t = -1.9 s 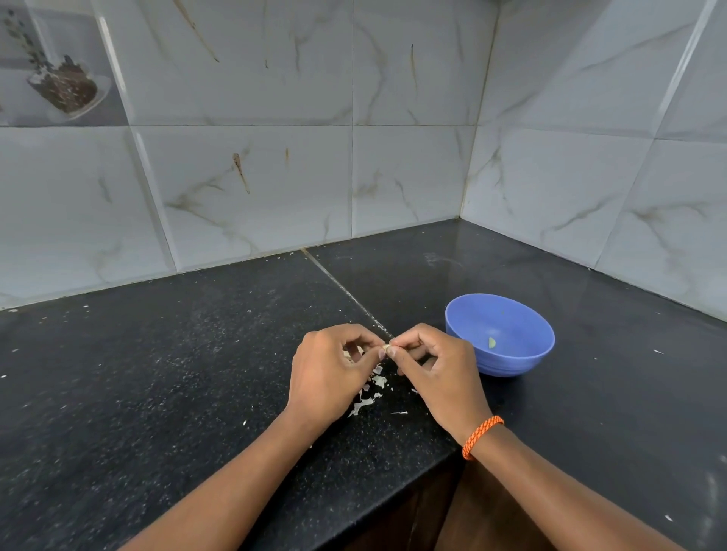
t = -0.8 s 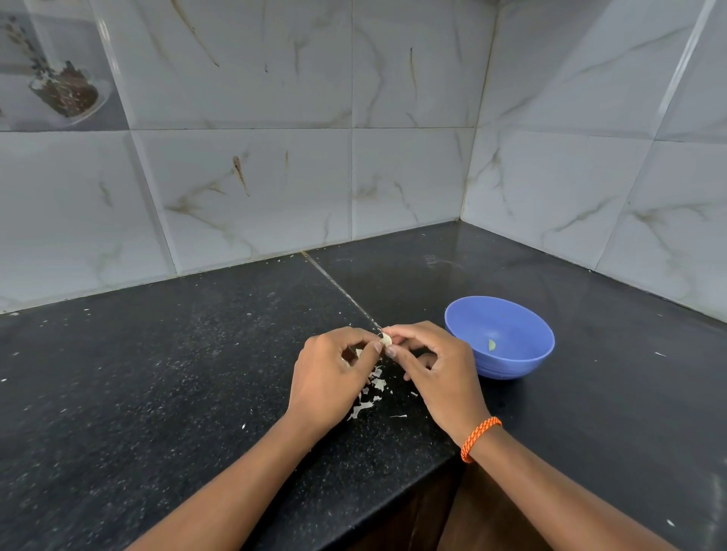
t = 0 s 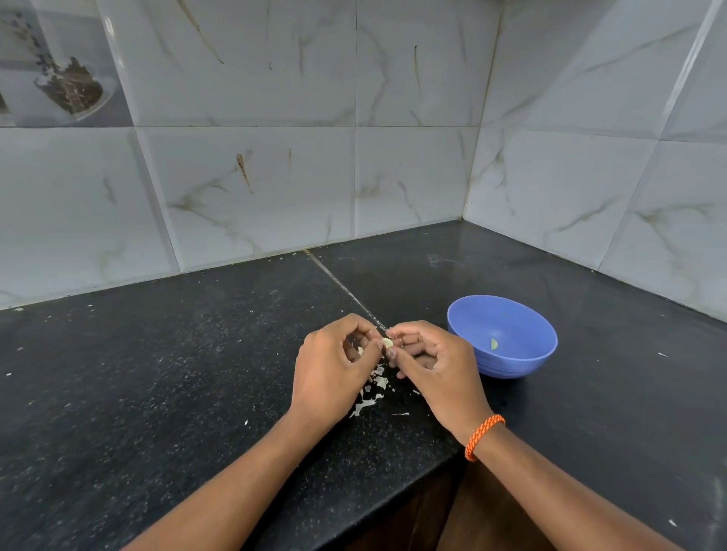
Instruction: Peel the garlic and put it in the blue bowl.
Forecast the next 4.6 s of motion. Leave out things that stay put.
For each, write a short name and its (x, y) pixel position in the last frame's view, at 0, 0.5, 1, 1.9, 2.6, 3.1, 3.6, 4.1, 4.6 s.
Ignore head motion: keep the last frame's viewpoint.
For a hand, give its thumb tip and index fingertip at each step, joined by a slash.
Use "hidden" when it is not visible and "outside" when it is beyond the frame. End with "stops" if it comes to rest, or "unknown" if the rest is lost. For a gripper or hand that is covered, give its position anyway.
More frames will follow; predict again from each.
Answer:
left hand: (379, 341)/(379, 345) (364, 332)/(362, 334) (379, 339)/(381, 344) (386, 342)/(382, 347) (381, 340)/(380, 345) (383, 337)/(387, 342) (390, 344)/(387, 345) (381, 339)/(386, 348) (383, 344)/(383, 353)

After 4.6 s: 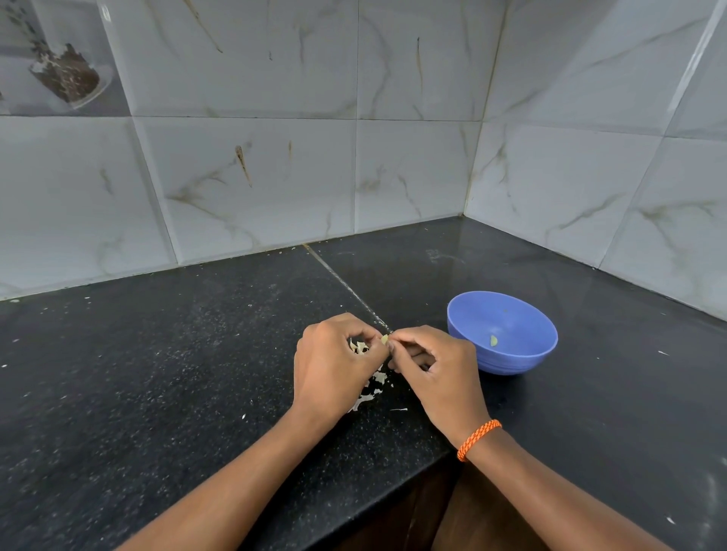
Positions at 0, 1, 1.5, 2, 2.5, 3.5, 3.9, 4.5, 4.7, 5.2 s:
small garlic clove: (385, 340) (392, 336) (395, 329) (392, 330) (394, 333) (396, 339) (397, 343) (392, 334) stops
left hand: (382, 339)/(382, 348) (386, 337)/(390, 341) (382, 340)/(387, 330) (381, 342)/(384, 330) (380, 331)/(389, 333) (390, 338)/(393, 343) (391, 338)/(395, 344) (388, 336)/(395, 334) (386, 337)/(390, 334) (385, 335)/(381, 332)
right hand: (393, 343)/(389, 335) (403, 339)/(396, 329) (407, 333)/(400, 322) (407, 333)/(400, 326) (400, 337)/(399, 332) (398, 342)/(398, 345) (397, 343)/(402, 348) (405, 336)/(402, 339) (412, 331)/(398, 330) (396, 336)/(393, 336)

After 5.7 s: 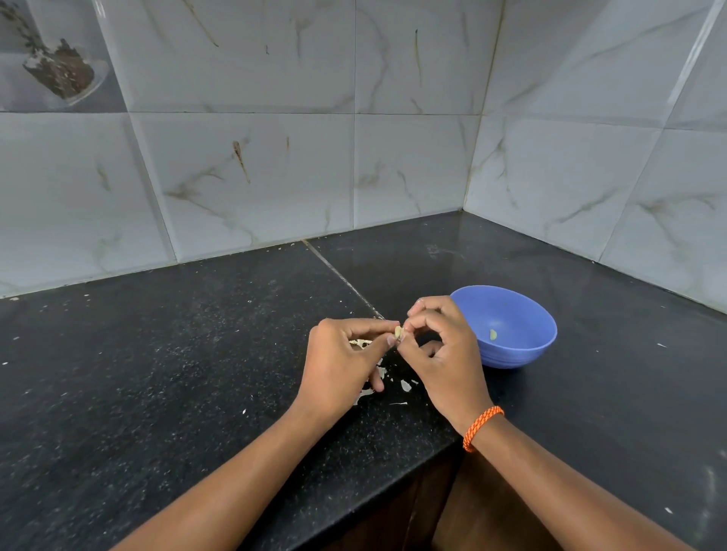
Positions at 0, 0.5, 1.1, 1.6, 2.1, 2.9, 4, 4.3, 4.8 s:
small garlic clove: (399, 332) (390, 326) (374, 319) (380, 323) (385, 329) (389, 334) (431, 294) (440, 307) (411, 334)
left hand: (390, 334)/(397, 329) (382, 330)/(389, 317) (362, 325)/(377, 309) (367, 327)/(382, 308) (374, 330)/(379, 301) (383, 336)/(373, 302) (357, 330)/(379, 308) (354, 329)/(376, 312) (352, 330)/(375, 313)
right hand: (395, 332)/(404, 338) (398, 329)/(400, 331) (396, 330)/(393, 332) (395, 334)/(394, 334) (400, 329)/(394, 323) (396, 335)/(399, 313) (440, 289)/(428, 290) (452, 299)/(439, 302) (424, 325)/(409, 330)

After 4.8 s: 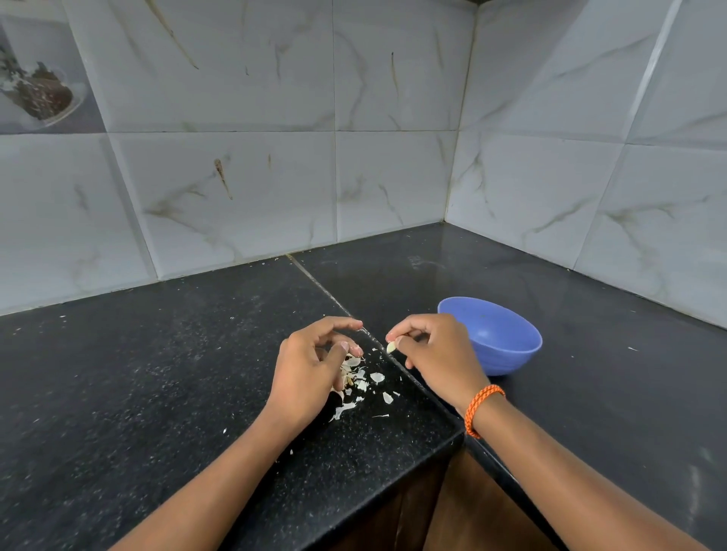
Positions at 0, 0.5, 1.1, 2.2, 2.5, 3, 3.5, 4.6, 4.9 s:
small garlic clove: (391, 347) (411, 321) hidden hidden hidden hidden hidden hidden hidden
left hand: (333, 344)/(355, 326) (338, 341)/(360, 326) (331, 334)/(342, 335) (332, 351)/(338, 342) (355, 344)/(359, 331) (356, 339)/(360, 332) (347, 341)/(346, 338) (345, 348)/(355, 345) (360, 352)/(363, 334)
right hand: (404, 337)/(389, 342) (424, 312)/(416, 304) (450, 289)/(442, 298) (362, 347)/(349, 339) (363, 342)/(359, 327) (366, 339)/(364, 328) (381, 331)/(371, 321) (368, 356)/(359, 359) (371, 348)/(356, 333)

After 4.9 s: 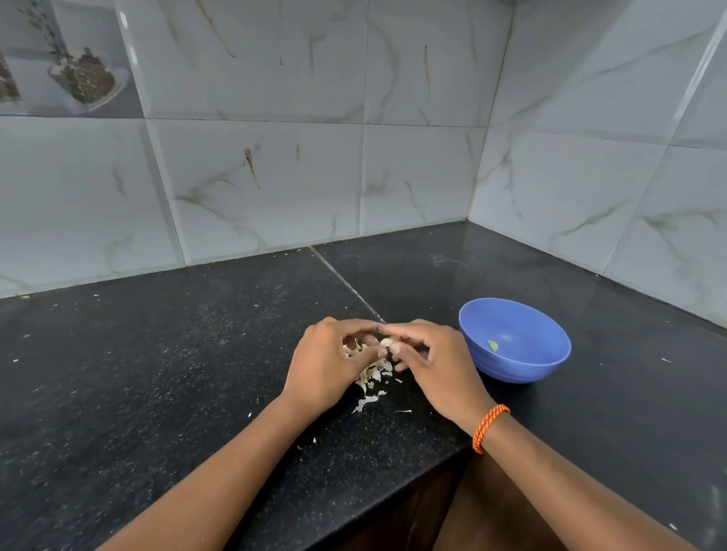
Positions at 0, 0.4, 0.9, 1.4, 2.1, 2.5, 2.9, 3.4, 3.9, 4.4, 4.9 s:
small garlic clove: (386, 342) (383, 339) (369, 330) (372, 330) hidden hidden hidden hidden hidden hidden hidden
left hand: (385, 346)/(389, 328) (383, 340)/(382, 335) (369, 330)/(370, 325) (369, 327)/(373, 322) (383, 343)/(372, 350) (357, 328)/(377, 313) (373, 351)/(372, 333) (394, 349)/(392, 335) (384, 340)/(393, 333) (379, 337)/(391, 331) (384, 333)/(395, 327)
right hand: (396, 343)/(382, 327) (390, 337)/(390, 332) (395, 341)/(393, 332) (410, 342)/(381, 342) (399, 346)/(396, 353) (404, 355)/(398, 364) (401, 361)/(393, 368) (408, 337)/(401, 326) (399, 343)/(395, 335) (401, 342)/(397, 337) (411, 335)/(405, 328)

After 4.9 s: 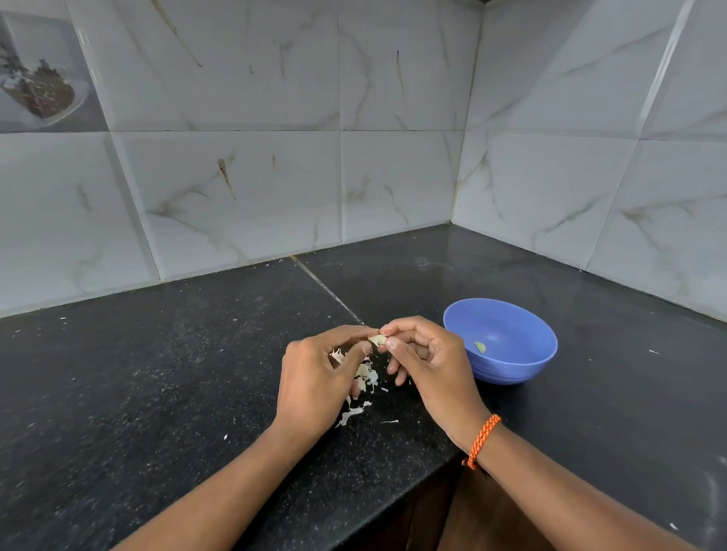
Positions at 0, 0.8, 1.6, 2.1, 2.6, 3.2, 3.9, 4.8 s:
left hand: (365, 340)/(377, 333) (367, 342)/(372, 347) (375, 343)/(370, 351) (365, 347)/(366, 342) (366, 340)/(373, 341) (373, 348)/(368, 347) stops
right hand: (393, 340)/(388, 334) (390, 343)/(384, 334) (391, 342)/(387, 337) (393, 340)/(389, 335) (390, 341)/(387, 336) (387, 342)/(384, 338) (387, 344)/(383, 335) (385, 346)/(383, 320)

